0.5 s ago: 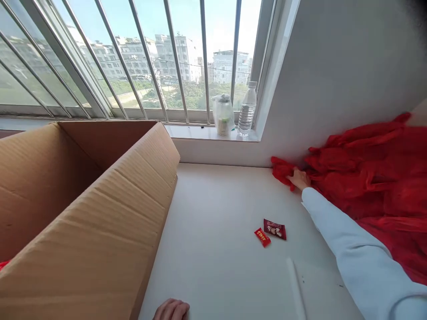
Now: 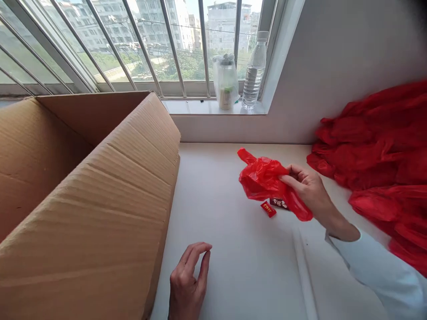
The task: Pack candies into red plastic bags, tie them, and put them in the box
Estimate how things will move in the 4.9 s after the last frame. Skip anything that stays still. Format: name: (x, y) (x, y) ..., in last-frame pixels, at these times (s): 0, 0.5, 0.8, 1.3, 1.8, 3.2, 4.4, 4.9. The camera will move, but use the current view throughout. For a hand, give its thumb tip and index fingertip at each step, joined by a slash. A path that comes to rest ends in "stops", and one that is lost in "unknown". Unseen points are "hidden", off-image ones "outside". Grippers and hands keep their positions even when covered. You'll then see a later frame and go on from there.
red plastic bag of candies: (275, 172) (233, 253) (238, 249) (249, 245) (248, 252) (244, 271) (252, 258) (249, 245)
left hand: (207, 254)/(212, 249) (236, 272)/(228, 245) (228, 252)/(230, 257) (235, 266)/(248, 250) (210, 243)/(211, 235) (216, 300)/outside (228, 278)/(225, 302) (252, 259)/(251, 262)

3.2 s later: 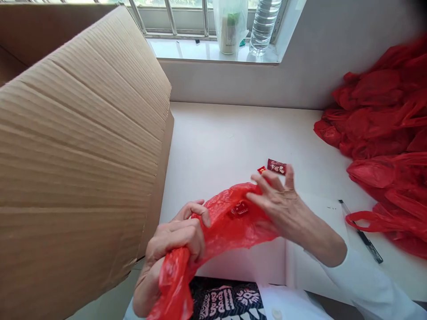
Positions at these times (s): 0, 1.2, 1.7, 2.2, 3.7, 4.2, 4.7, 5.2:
red plastic bag of candies: (230, 220) (240, 212) (238, 202) (239, 204) (274, 241) (260, 252) (239, 269) (237, 271)
left hand: (197, 242)/(187, 267) (215, 227)/(212, 244) (240, 213)/(238, 216) (234, 206)/(233, 196) (246, 295)/(250, 280) unknown
right hand: (257, 218)/(250, 199) (288, 208)/(271, 206) (257, 197)/(254, 193) (256, 197)/(254, 189) unknown

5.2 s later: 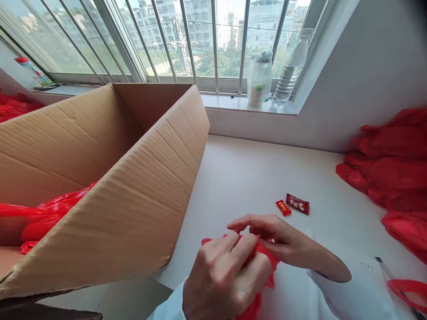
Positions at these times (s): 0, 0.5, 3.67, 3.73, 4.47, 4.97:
red plastic bag of candies: (260, 271) (243, 268) hidden hidden hidden hidden
red plastic bag of candies: hidden hidden outside outside (384, 244) (293, 225)
red plastic bag of candies: hidden hidden hidden hidden outside (343, 217)
left hand: (253, 253)/(254, 276) (241, 243)/(248, 252) unknown
right hand: (252, 239)/(230, 229) (252, 246)/(240, 241) (415, 236)/(412, 226) outside (424, 234)/outside (308, 216)/(310, 217)

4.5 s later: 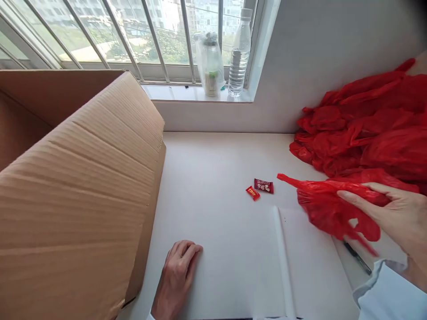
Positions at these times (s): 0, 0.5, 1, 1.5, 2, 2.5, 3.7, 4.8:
red plastic bag of candies: (327, 209) (261, 215) (257, 232) (234, 233) (233, 238) (226, 241) (229, 245) (220, 227)
red plastic bag of candies: (364, 213) (299, 199) (293, 198) (301, 171) stops
left hand: (197, 253)/(203, 252) (240, 245)/(240, 225) (240, 227)/(251, 214) (217, 231)/(223, 208) (210, 233)/(220, 229) (212, 241)/(218, 228) (216, 231)/(215, 232) (203, 254)/(217, 255)
right hand: (348, 195)/(367, 191) (272, 205)/(273, 203) (295, 202)/(299, 185) (290, 178)/(291, 164) (244, 219)/(242, 224) (238, 216)/(235, 208) (231, 211)/(235, 220) (243, 232)/(237, 235)

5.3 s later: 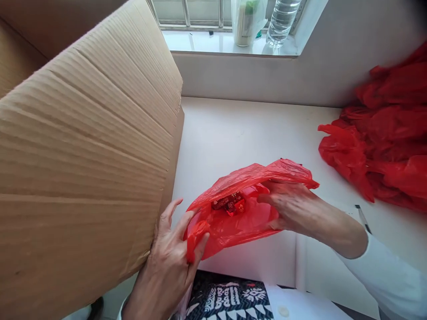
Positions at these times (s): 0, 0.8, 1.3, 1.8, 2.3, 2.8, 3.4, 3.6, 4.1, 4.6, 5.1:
red plastic bag of candies: (240, 212) (230, 206) (238, 207) (239, 207) (242, 209) (239, 216) (242, 204) (234, 206) (251, 213) (250, 214) (247, 210)
left hand: (202, 238)/(207, 242) (205, 217)/(205, 213) (217, 204)/(212, 197) (214, 208)/(207, 192) (219, 223)/(223, 205) (209, 220)/(213, 198) (210, 204)/(211, 180) (207, 206)/(211, 182) (238, 219)/(249, 212) (241, 216)/(243, 204) (227, 219)/(229, 197)
right hand: (267, 218)/(262, 207) (242, 191)/(246, 189) (272, 209)/(253, 220) (277, 204)/(262, 207) (274, 197)/(259, 191) (242, 212)/(224, 205) (255, 199)/(246, 204) (237, 187)/(233, 189) (266, 214)/(261, 218) (265, 225)/(258, 230) (243, 215)/(253, 212)

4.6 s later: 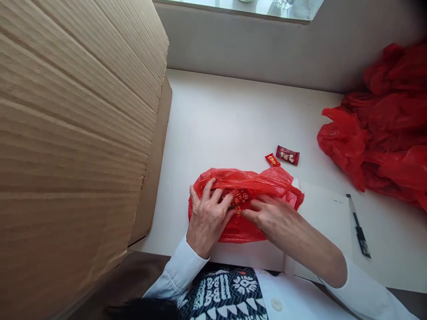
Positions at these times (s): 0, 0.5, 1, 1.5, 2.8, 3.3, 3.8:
red plastic bag of candies: (242, 204) (239, 201) (231, 210) (232, 202) hidden hidden hidden
small red wrapped candy: (272, 161) (272, 161) (272, 161) (294, 138) hidden hidden hidden
left hand: (232, 207)/(235, 194) (217, 211)/(220, 187) (196, 225)/(200, 218) (190, 227)/(196, 218) unknown
right hand: (257, 216)/(249, 221) (234, 207)/(245, 203) (239, 212)/(228, 207) (299, 138)/(293, 134) unknown

